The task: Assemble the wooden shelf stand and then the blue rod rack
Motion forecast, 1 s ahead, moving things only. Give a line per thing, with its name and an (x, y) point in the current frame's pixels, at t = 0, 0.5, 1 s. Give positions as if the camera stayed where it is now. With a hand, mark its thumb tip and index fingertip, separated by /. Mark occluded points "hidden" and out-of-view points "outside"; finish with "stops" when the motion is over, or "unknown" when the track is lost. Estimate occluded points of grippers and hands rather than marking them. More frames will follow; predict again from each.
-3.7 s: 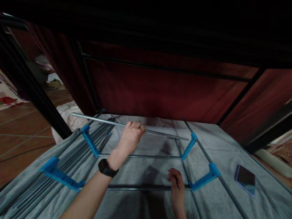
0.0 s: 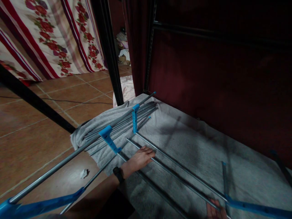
left hand: (153, 160)/(154, 159) (151, 153)/(154, 154) (145, 147)/(147, 145)

